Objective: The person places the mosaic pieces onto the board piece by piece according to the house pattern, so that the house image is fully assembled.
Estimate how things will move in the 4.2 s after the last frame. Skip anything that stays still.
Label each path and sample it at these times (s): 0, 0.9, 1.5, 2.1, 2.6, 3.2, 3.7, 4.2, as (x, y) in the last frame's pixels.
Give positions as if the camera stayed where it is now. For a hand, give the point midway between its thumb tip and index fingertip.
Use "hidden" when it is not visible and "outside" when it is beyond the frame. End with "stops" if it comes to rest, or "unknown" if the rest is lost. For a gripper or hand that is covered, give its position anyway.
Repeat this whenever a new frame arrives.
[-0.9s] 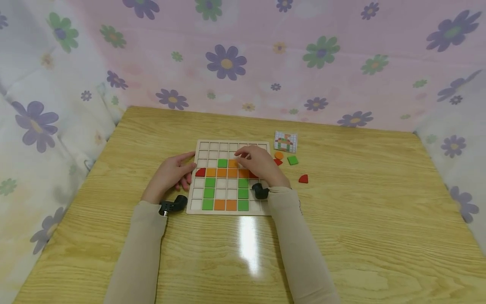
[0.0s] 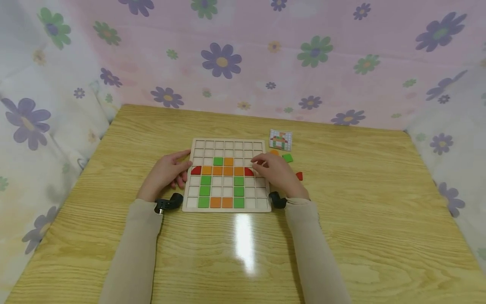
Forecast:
red quarter-circle tile: hidden (272, 160) (273, 160) (274, 162) (274, 163) (274, 160) (261, 160) (239, 157)
right hand: (256, 165) (274, 162) (276, 162) (278, 165) (277, 166) (275, 164) (261, 162) (239, 160)

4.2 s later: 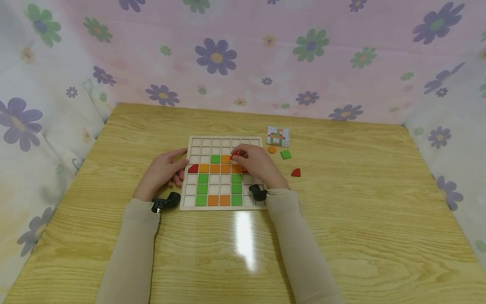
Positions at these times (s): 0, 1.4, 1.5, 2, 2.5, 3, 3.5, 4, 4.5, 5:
red quarter-circle tile: (236, 155) (205, 159) stops
right hand: (236, 157) (209, 156) (209, 156) (209, 157) (207, 154) (215, 149) (236, 158) (252, 165) (273, 166) (293, 169)

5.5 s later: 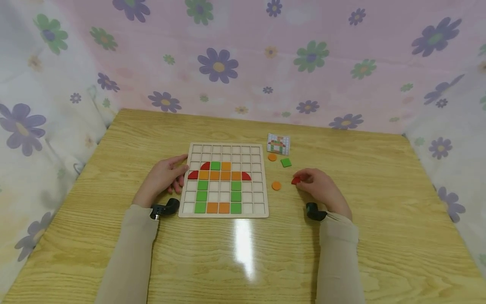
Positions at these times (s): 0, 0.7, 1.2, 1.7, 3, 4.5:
red quarter-circle tile: (296, 180) (299, 180) (299, 179) (298, 178) (271, 167) (237, 164)
right hand: (300, 182) (302, 182) (302, 181) (302, 179) (273, 168) (240, 164)

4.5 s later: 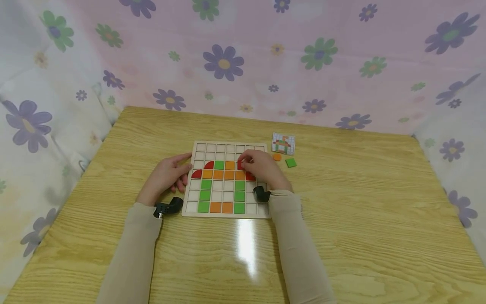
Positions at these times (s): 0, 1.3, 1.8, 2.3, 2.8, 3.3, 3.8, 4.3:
right hand: (244, 163) (247, 160) (263, 156) (282, 157) (292, 160) (298, 161) (297, 164) (293, 159)

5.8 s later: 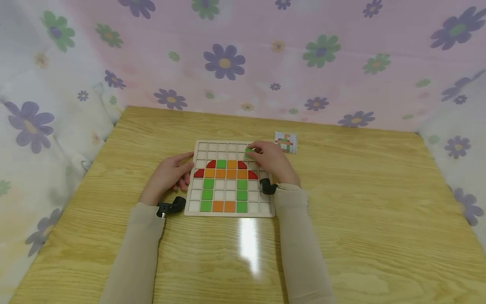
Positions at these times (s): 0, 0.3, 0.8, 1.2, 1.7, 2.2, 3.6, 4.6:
green square tile: (249, 151) (242, 151) (234, 154) stops
right hand: (250, 152) (244, 149) (238, 151) (236, 152) (235, 154) (234, 152) (252, 164) (275, 169)

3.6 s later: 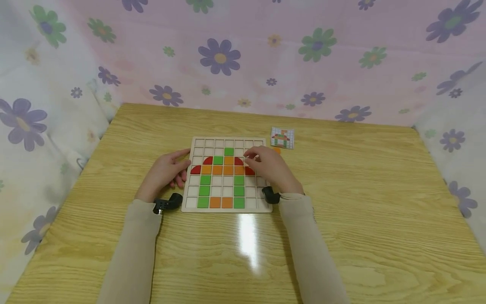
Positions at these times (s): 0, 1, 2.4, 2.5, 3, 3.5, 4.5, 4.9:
orange round tile: (282, 179) (282, 179) (280, 176) (281, 176) (281, 171) (277, 155) (254, 151) (244, 151)
right hand: (249, 160) (272, 165) (283, 177) (283, 177) (283, 172) (278, 160) (257, 150) (247, 149)

